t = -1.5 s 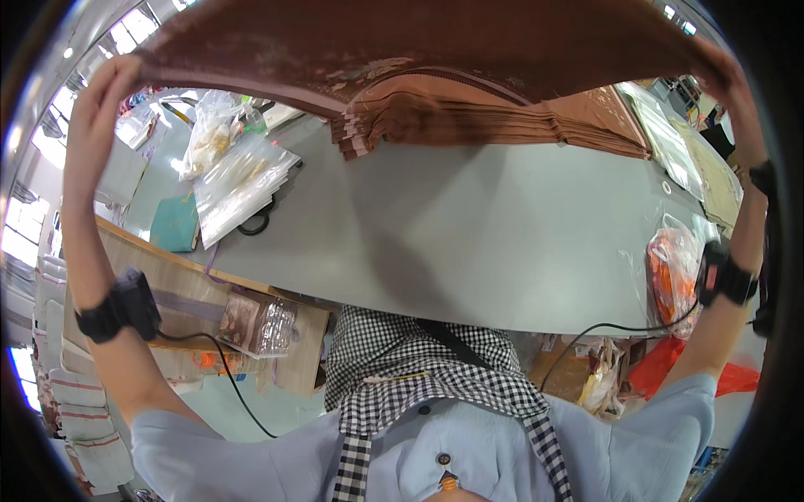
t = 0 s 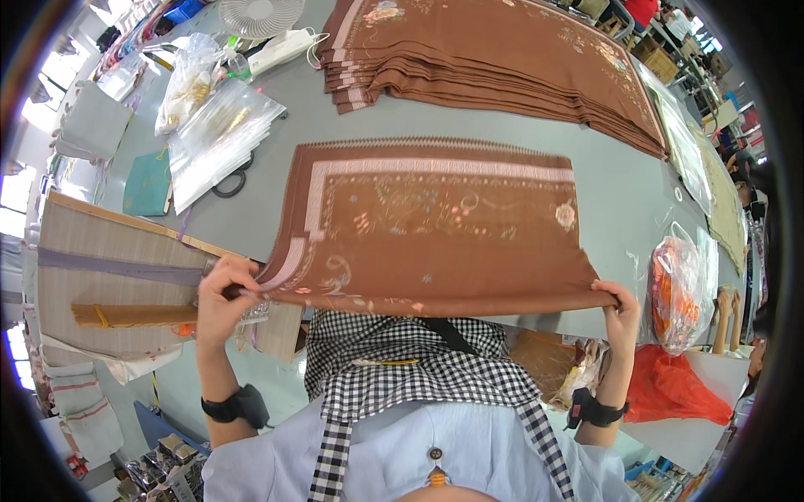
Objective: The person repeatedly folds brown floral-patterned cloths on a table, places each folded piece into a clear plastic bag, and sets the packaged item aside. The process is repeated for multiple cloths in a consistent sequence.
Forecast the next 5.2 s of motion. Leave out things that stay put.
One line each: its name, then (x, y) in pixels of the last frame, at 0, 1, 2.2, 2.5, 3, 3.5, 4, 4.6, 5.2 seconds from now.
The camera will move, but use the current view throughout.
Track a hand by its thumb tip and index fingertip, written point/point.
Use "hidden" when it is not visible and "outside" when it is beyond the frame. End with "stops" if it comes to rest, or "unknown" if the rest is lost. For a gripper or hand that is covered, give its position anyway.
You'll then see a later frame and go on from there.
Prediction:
brown floral cloth: (433, 232) (414, 221) (449, 225) (463, 240) (471, 232) (499, 229) (491, 254) (472, 254) (473, 262)
clear plastic bag: hidden hidden hidden hidden (209, 135) (214, 129) (387, 192) (384, 191) (363, 180)
left hand: (256, 292)/(257, 280) (455, 269)/(460, 235) (441, 240)/(447, 197) (438, 273)/(440, 233) (374, 216)/(384, 209) (221, 134)/(223, 133) (408, 247)/(416, 236) (372, 252)/(363, 251) (365, 234)/(368, 220)
right hand: (604, 296)/(599, 282) (518, 201)/(520, 172) (498, 240)/(494, 222) (511, 224)/(517, 202) (440, 227)/(437, 198) (469, 215)/(465, 188) (464, 236)/(461, 207) (444, 235)/(436, 208) (440, 244)/(426, 220)

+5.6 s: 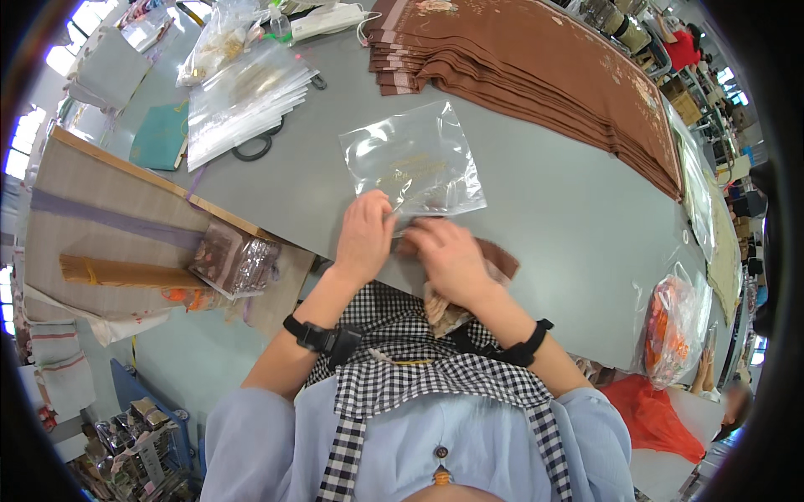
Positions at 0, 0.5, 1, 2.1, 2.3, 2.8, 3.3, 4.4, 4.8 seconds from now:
brown floral cloth: (459, 276) (424, 216) (405, 204) (433, 206) (421, 208) (414, 215) (408, 211) (381, 246) (206, 296)
clear plastic bag: (412, 163) (390, 165) (387, 174) (432, 204) (421, 209) (415, 215) (408, 211) (381, 246) (206, 296)
left hand: (391, 220)/(387, 206) (404, 234)/(422, 194) (420, 291)/(437, 272) (438, 320)/(453, 304) (446, 217)/(451, 183) (440, 227)/(437, 187) (423, 269)/(428, 233) (348, 288)/(349, 257) (191, 306)/(187, 294)
right hand: (426, 254)/(413, 235) (391, 200)/(396, 159) (433, 259)/(414, 241) (435, 291)/(425, 249) (404, 297)/(393, 258) (438, 290)/(447, 251) (474, 269)/(469, 251) (436, 296)/(440, 287) (440, 269)/(434, 260)

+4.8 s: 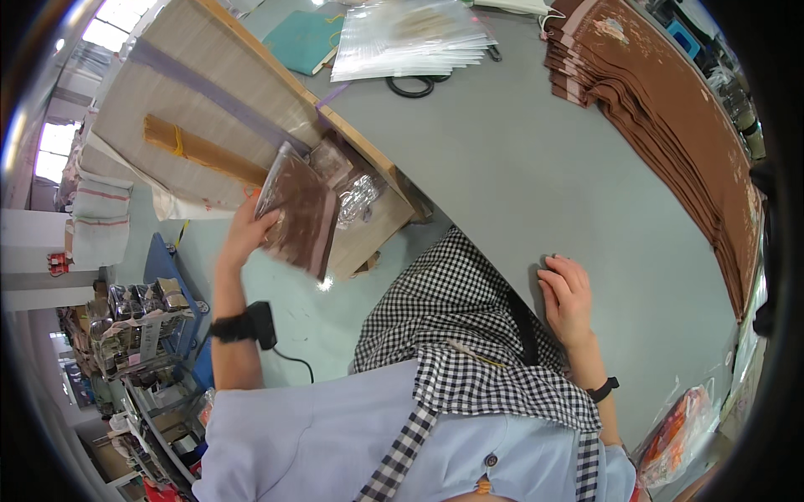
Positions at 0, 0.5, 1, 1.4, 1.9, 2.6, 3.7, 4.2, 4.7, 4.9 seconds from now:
brown floral cloth: (298, 211) (331, 171) (341, 185) stops
clear plastic bag: (298, 211) (333, 173) (346, 188) stops
brown floral cloth: (678, 113) (678, 113) (678, 113) (692, 115) (682, 114) (684, 120) (675, 177) (631, 167) hidden (676, 138)
left hand: (275, 215)/(275, 201) (330, 202)/(311, 182) (350, 122)/(344, 116) (573, 42)/(576, 43) (576, 19)/(573, 18) (559, 9)/(577, 4) (608, 104)/(600, 96) outside unknown
right hand: (546, 281)/(546, 271) (556, 284)/(552, 270) (543, 287)/(541, 274) (662, 232)/(659, 224) (699, 171)/(697, 169) (748, 260)/(751, 257) unknown

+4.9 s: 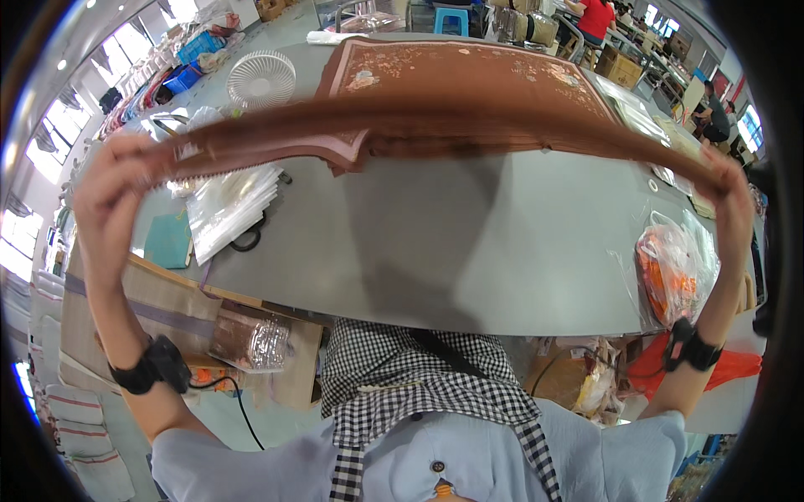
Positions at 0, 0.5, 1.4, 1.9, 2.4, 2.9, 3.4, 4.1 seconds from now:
brown floral cloth: (421, 125) (446, 264) (434, 264) (445, 273) (420, 255) (404, 263) (434, 258) (449, 269)
left hand: (139, 180)/(147, 168) (300, 327)/(302, 319) (270, 287)/(275, 278) (353, 227)/(347, 211) (405, 278)/(402, 258) (331, 302)/(328, 292) (472, 260)/(466, 231) (397, 296)/(410, 286)
right hand: (727, 182)/(712, 157) (604, 312)/(600, 306) (605, 290)/(599, 282) (568, 243)/(579, 231) (466, 253)/(471, 215) (425, 256)/(436, 223) (477, 265)/(471, 259) (426, 274)/(420, 246)

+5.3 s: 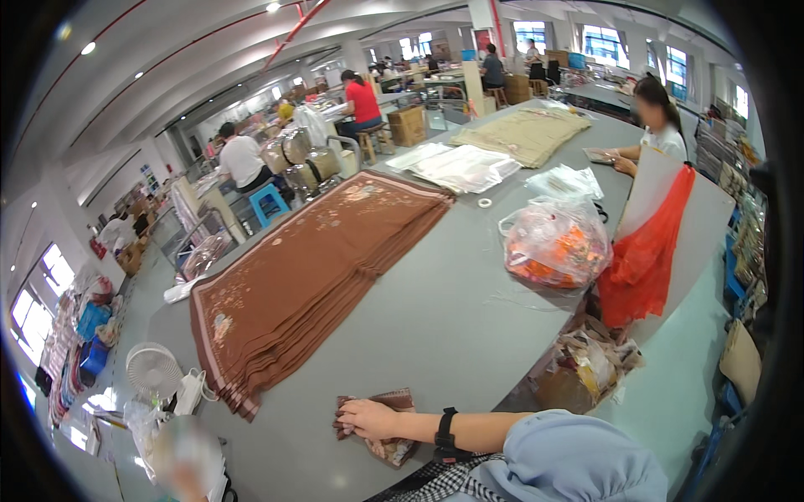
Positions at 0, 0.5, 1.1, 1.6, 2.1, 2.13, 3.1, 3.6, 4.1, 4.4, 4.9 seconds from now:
brown floral cloth: (381, 427) (381, 443) (371, 446) (390, 445) (358, 462) (351, 462) (344, 461) (336, 458) (324, 460) (325, 469) (339, 466)
clear plastic bag: hidden (310, 437) (309, 441) (316, 438) (311, 452) (308, 453) (326, 460) (325, 463) (317, 464) (321, 473) (333, 471)
left hand: (194, 468)/(186, 463) (350, 471)/(346, 472) (328, 482)/(324, 477) (335, 480)/(323, 466) (348, 482)/(338, 459) (348, 482)/(337, 459) (422, 480)/(395, 464) (337, 450)/(316, 431) (332, 453)/(304, 436) (350, 472)/(324, 457) outside
right hand: (354, 430)/(340, 424) (354, 451)/(343, 440) (344, 463)/(333, 456) (357, 467)/(347, 459) (331, 476)/(310, 457) (326, 476)/(303, 456) (373, 477)/(350, 480) (373, 489)/(346, 481) outside (381, 479)/(367, 475) outside

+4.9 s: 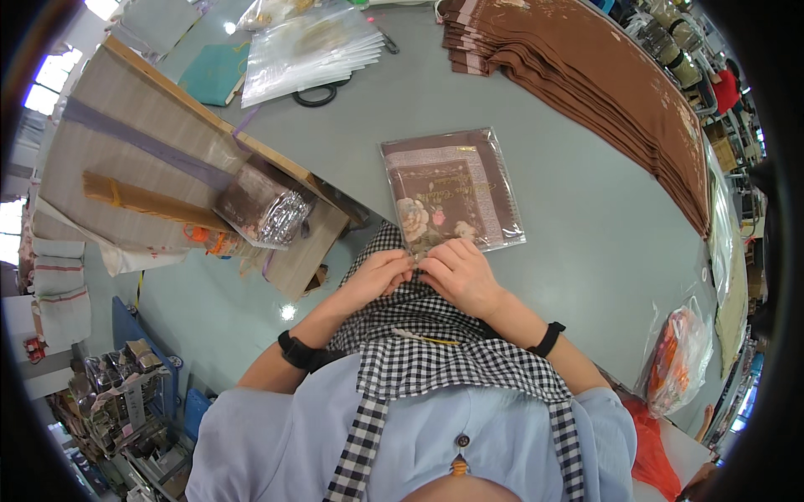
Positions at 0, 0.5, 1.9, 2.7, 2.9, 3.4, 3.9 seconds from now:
brown floral cloth: (450, 195) (430, 178) (228, 218) (257, 199) (255, 200) (258, 198) hidden
clear plastic bag: (450, 195) (430, 180) (228, 218) (258, 201) (257, 202) (260, 199) hidden
left hand: (406, 263)/(409, 277) (378, 232)/(367, 247) (219, 225)/(219, 213) (248, 220)/(235, 219) (262, 205)/(242, 189) (226, 136)/(219, 130) (474, 24)/(479, 24)
right hand: (428, 278)/(429, 268) (466, 260)/(470, 251) (463, 226)/(458, 193) (476, 240)/(466, 212) (480, 240)/(470, 214) (473, 255)/(467, 226) (590, 154)/(584, 145)

